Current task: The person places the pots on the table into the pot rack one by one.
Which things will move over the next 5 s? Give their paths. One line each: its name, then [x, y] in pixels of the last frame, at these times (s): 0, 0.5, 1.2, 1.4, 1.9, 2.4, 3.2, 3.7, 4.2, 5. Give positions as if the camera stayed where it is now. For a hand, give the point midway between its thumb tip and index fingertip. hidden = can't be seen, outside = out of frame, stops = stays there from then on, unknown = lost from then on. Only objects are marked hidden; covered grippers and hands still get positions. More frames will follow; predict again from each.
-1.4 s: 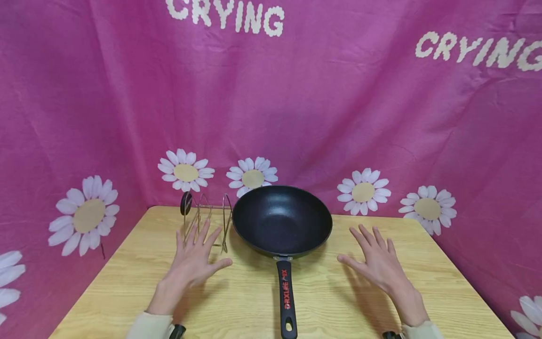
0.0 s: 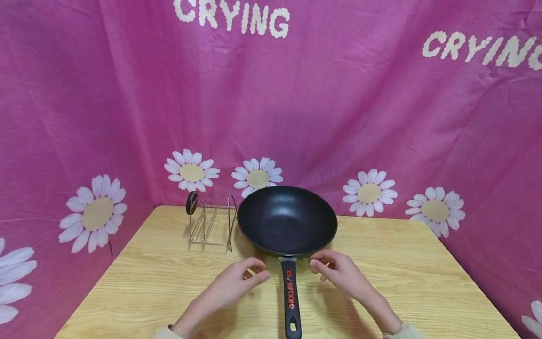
black frying pan: [287, 227] [287, 227] [287, 226] [288, 227] [288, 227] [287, 227] [288, 228] [287, 221] [283, 206] [269, 188]
left hand: [272, 267] [284, 277] [298, 292] [298, 293] [298, 292] [298, 295] [299, 298] [297, 294] [293, 284] [279, 266]
right hand: [312, 258] [303, 263] [291, 271] [290, 274] [290, 275] [288, 276] [287, 276] [286, 273] [282, 264] [267, 250]

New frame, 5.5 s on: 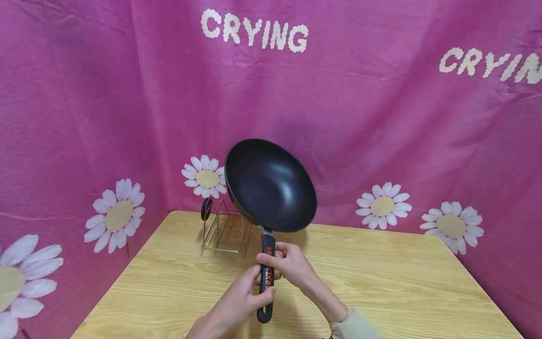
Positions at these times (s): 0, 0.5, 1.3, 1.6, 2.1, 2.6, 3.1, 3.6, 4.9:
black frying pan: [270, 191] [264, 180] [244, 166] [233, 165] [221, 162] [216, 169] [214, 168] [220, 176] [248, 199]
left hand: [281, 275] [276, 271] [260, 270] [249, 272] [234, 267] [227, 270] [223, 271] [226, 275] [247, 283]
right hand: [267, 255] [263, 251] [248, 246] [239, 248] [225, 245] [219, 248] [216, 247] [218, 252] [241, 267]

